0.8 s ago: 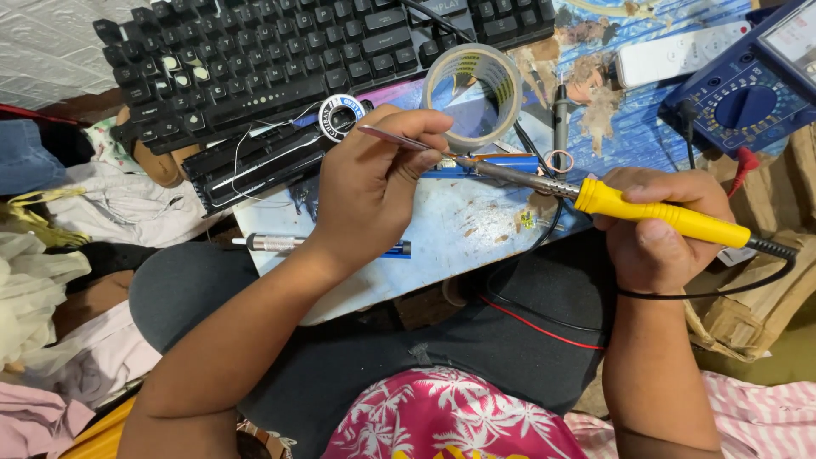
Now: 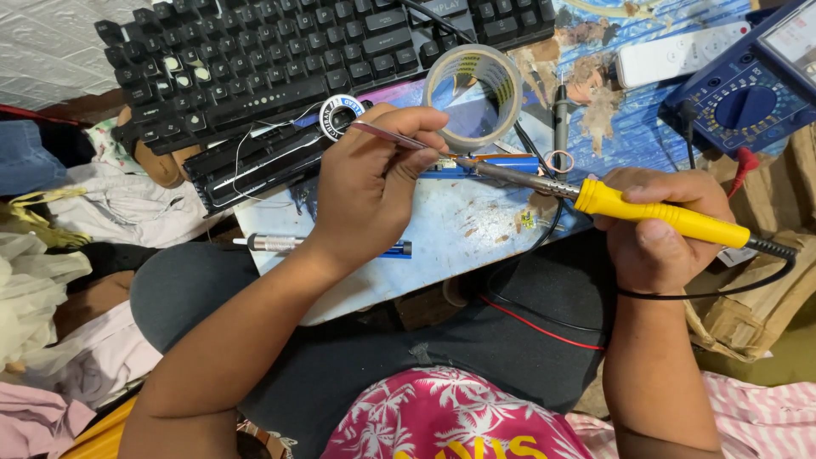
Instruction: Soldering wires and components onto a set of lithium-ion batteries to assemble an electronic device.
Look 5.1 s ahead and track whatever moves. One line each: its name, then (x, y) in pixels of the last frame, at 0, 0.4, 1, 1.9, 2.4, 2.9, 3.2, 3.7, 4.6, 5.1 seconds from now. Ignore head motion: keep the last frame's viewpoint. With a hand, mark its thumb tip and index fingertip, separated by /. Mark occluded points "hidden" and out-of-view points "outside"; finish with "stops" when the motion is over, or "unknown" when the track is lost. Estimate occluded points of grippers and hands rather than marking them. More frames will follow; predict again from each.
thin reddish metal tweezers: (398, 138) (399, 138) (402, 139) (404, 139) (406, 140) (409, 143) (410, 143) (415, 147) (426, 150) (426, 149)
left hand: (430, 144)/(440, 121) (430, 146)/(444, 123) (431, 144)/(446, 123) (432, 145)/(446, 123) (432, 145)/(448, 125) (433, 146)/(450, 126) (435, 148)/(451, 128) (431, 151)/(453, 130) (437, 150)/(463, 132) (435, 149)/(463, 132)

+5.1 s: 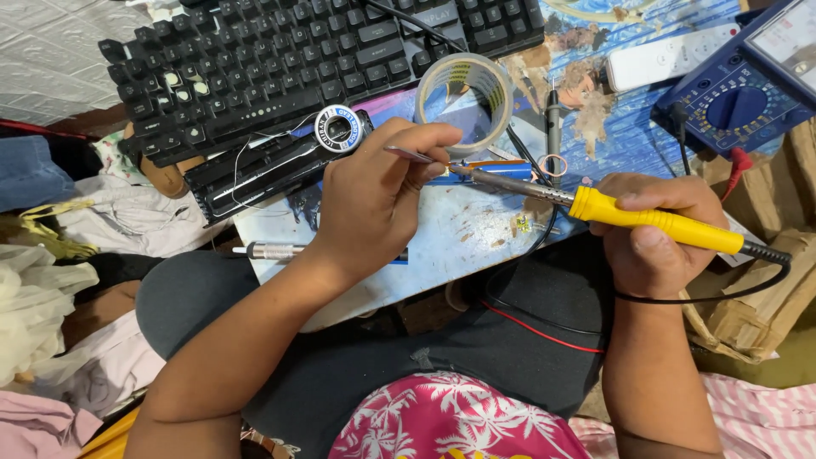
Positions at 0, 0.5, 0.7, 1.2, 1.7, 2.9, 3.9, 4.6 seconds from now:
yellow soldering iron: (620, 212) (620, 212) (617, 211) (617, 211) (618, 211) (611, 165) (674, 173) (695, 171)
thin reddish metal tweezers: (417, 157) (416, 157) (416, 157) (412, 157) (410, 156) (421, 174) hidden hidden
left hand: (427, 157)/(451, 139) (428, 158)/(452, 140) (429, 158)/(452, 139) (427, 158)/(448, 139) (427, 157)/(447, 137) (440, 182)/(454, 158) (492, 175)/(485, 174) (453, 156)/(444, 178)
right hand: (642, 232)/(630, 205) (642, 232)/(629, 205) (640, 232)/(627, 205) (640, 230)/(628, 204) (641, 231)/(626, 205) (586, 208)/(585, 195) (646, 219)/(656, 203) (673, 217)/(679, 199)

